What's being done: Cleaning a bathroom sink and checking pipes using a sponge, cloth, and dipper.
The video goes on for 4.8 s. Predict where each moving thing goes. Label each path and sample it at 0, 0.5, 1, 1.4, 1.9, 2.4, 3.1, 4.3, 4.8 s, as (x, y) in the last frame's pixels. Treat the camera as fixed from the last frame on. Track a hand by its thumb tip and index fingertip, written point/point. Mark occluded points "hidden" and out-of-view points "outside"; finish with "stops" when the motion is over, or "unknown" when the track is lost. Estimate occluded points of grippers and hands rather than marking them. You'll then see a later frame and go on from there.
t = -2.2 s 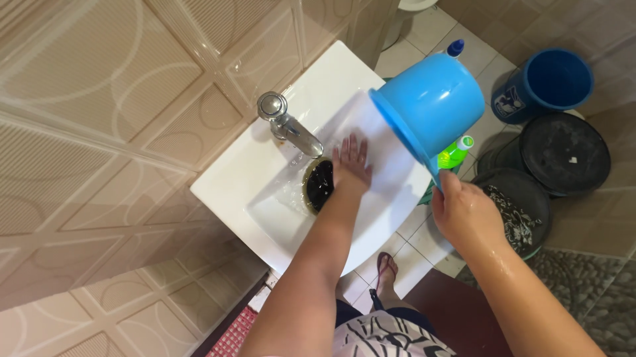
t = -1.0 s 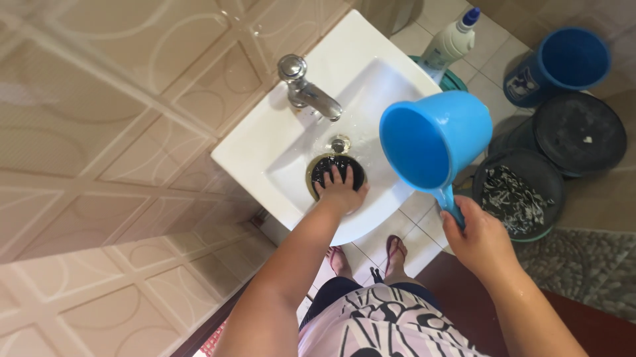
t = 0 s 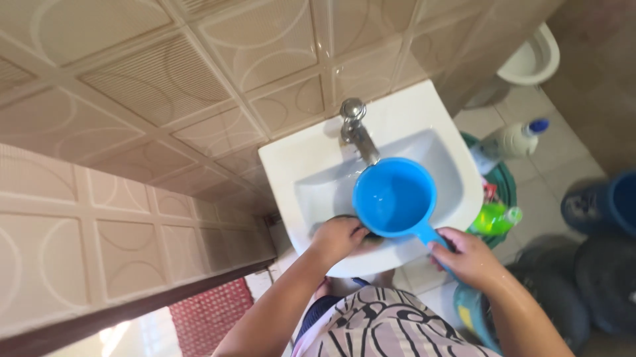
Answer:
blue plastic dipper: (396, 197) (368, 197) (374, 194) (380, 193) (382, 191) (383, 193) (382, 193) (377, 187) (374, 187)
chrome faucet knob: (353, 109) (353, 109) (354, 122) (359, 123) (358, 113) (358, 113) (358, 113) (351, 112) (352, 112)
left hand: (361, 230)/(359, 227) (345, 208)/(345, 213) (352, 205)/(350, 210) (358, 202)/(357, 207) (358, 203)/(357, 207) (362, 205)/(359, 208) (362, 204)/(359, 206) (353, 201)/(350, 205) (351, 202)/(348, 205)
right hand: (432, 242)/(430, 240) (413, 185)/(416, 184) (338, 121)/(356, 108) (354, 133)/(352, 116) (368, 130)/(364, 122) (349, 133)/(356, 121) (360, 133)/(363, 116) (363, 122)/(339, 115) (349, 127)/(349, 107)

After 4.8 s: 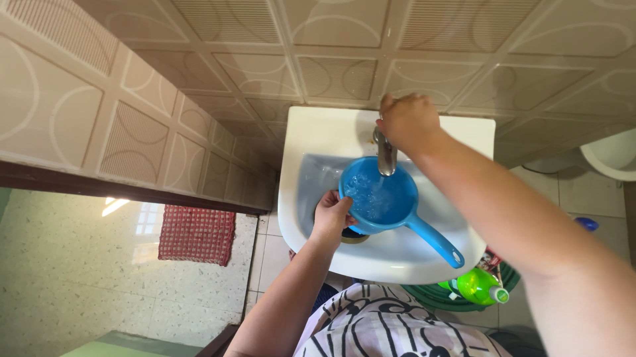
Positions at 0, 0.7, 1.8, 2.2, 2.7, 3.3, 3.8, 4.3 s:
blue plastic dipper: (379, 194) (365, 206) (234, 220) (240, 234) (283, 217) (316, 218) (301, 231) (298, 210)
chrome faucet knob: (392, 112) (394, 97) (394, 97) (394, 97) hidden hidden hidden hidden
left hand: (349, 198)/(345, 200) (335, 203)/(330, 204) (208, 217)/(204, 217) (224, 213)/(236, 218) (283, 175)/(296, 182) (329, 152)/(345, 164) (337, 156)/(344, 170) (325, 149)/(334, 146)
right hand: (381, 126)/(390, 105) (405, 225)/(400, 231) (240, 275)/(255, 257) (252, 275)/(263, 265) (291, 246)/(296, 246) (317, 257)/(326, 251) (307, 261)/(318, 260) (307, 245)/(314, 248)

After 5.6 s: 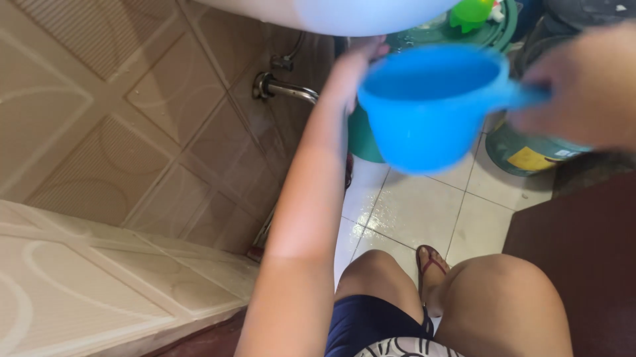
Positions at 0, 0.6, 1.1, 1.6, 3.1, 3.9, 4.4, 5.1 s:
blue plastic dipper: (432, 104) (442, 162) (406, 76) (436, 158) (401, 70) (391, 98) (421, 162) (401, 151)
left hand: (369, 37)/(381, 40) (366, 79)/(367, 92) (348, 34)/(350, 34) (351, 80)/(331, 62) (341, 43)/(332, 30) (353, 70)/(331, 56) (352, 104)/(329, 94) (334, 122)/(340, 127)
right hand: (516, 130)/(529, 116) (502, 177)/(509, 165) (461, 96)/(480, 85) (485, 165)/(490, 151) (455, 89)/(469, 78) (436, 126)/(446, 113) (462, 167)/(467, 158) (443, 160)/(448, 149)

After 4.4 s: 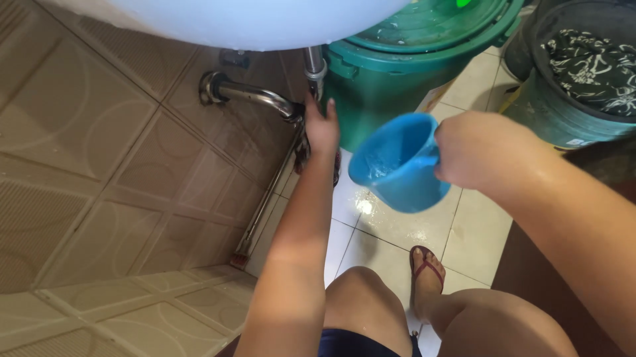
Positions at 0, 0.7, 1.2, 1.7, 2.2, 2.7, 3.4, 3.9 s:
blue plastic dipper: (399, 163) (378, 151) (307, 111) (359, 173) (338, 111) (358, 135) (374, 112) (338, 32)
left hand: (330, 99)/(306, 89) (314, 118)/(320, 123) (275, 97)/(290, 100) (295, 112)/(302, 112) (306, 113)/(302, 96) (294, 99)/(287, 89) (306, 40)/(290, 31) (302, 21)/(299, 16)
right hand: (442, 168)/(449, 157) (423, 161)/(429, 147) (349, 125)/(358, 116) (390, 166)/(400, 155) (372, 124)/(378, 119) (392, 139)/(400, 124) (414, 115)/(430, 91) (390, 32)/(411, 16)

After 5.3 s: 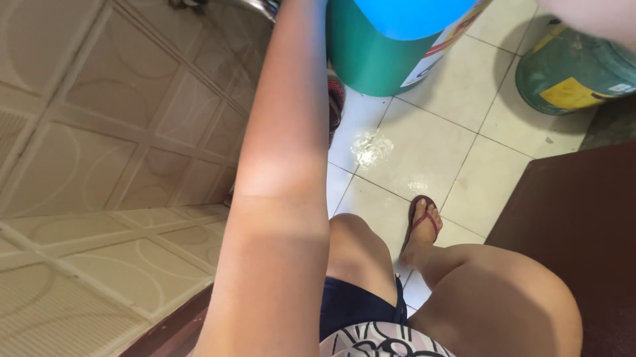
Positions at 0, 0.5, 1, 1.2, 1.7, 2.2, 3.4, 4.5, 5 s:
blue plastic dipper: hidden hidden (369, 31) (366, 36) (375, 108) hidden hidden hidden hidden

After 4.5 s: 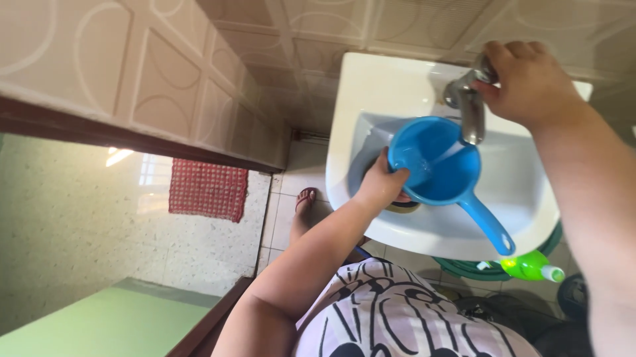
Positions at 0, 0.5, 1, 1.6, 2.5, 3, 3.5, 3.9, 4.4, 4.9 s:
blue plastic dipper: (434, 161) (425, 161) (442, 164) (472, 171) (511, 163) (472, 160) (449, 155) (445, 159) (441, 156) (436, 151)
black and yellow sponge: (397, 202) (397, 202) (397, 202) (417, 168) (423, 168) (413, 173) (412, 182) hidden hidden hidden
chrome faucet knob: (490, 67) (491, 52) stops
left hand: (407, 171)/(394, 148) (406, 171)/(397, 146) (413, 169)/(407, 138) (418, 204)/(407, 172) (433, 183)/(435, 168) (440, 168)/(436, 143) (409, 142)/(404, 152) (416, 145)/(407, 153) (413, 147)/(403, 148) (401, 148)/(395, 144)
right hand: (479, 86)/(493, 53) (441, 132)/(435, 149) (474, 179)/(489, 166) (491, 224)/(505, 222) (517, 226)/(541, 223) (485, 212)/(502, 213) (463, 203)/(475, 207) (459, 202)/(470, 210) (451, 197)/(458, 210) (448, 192)/(454, 201)

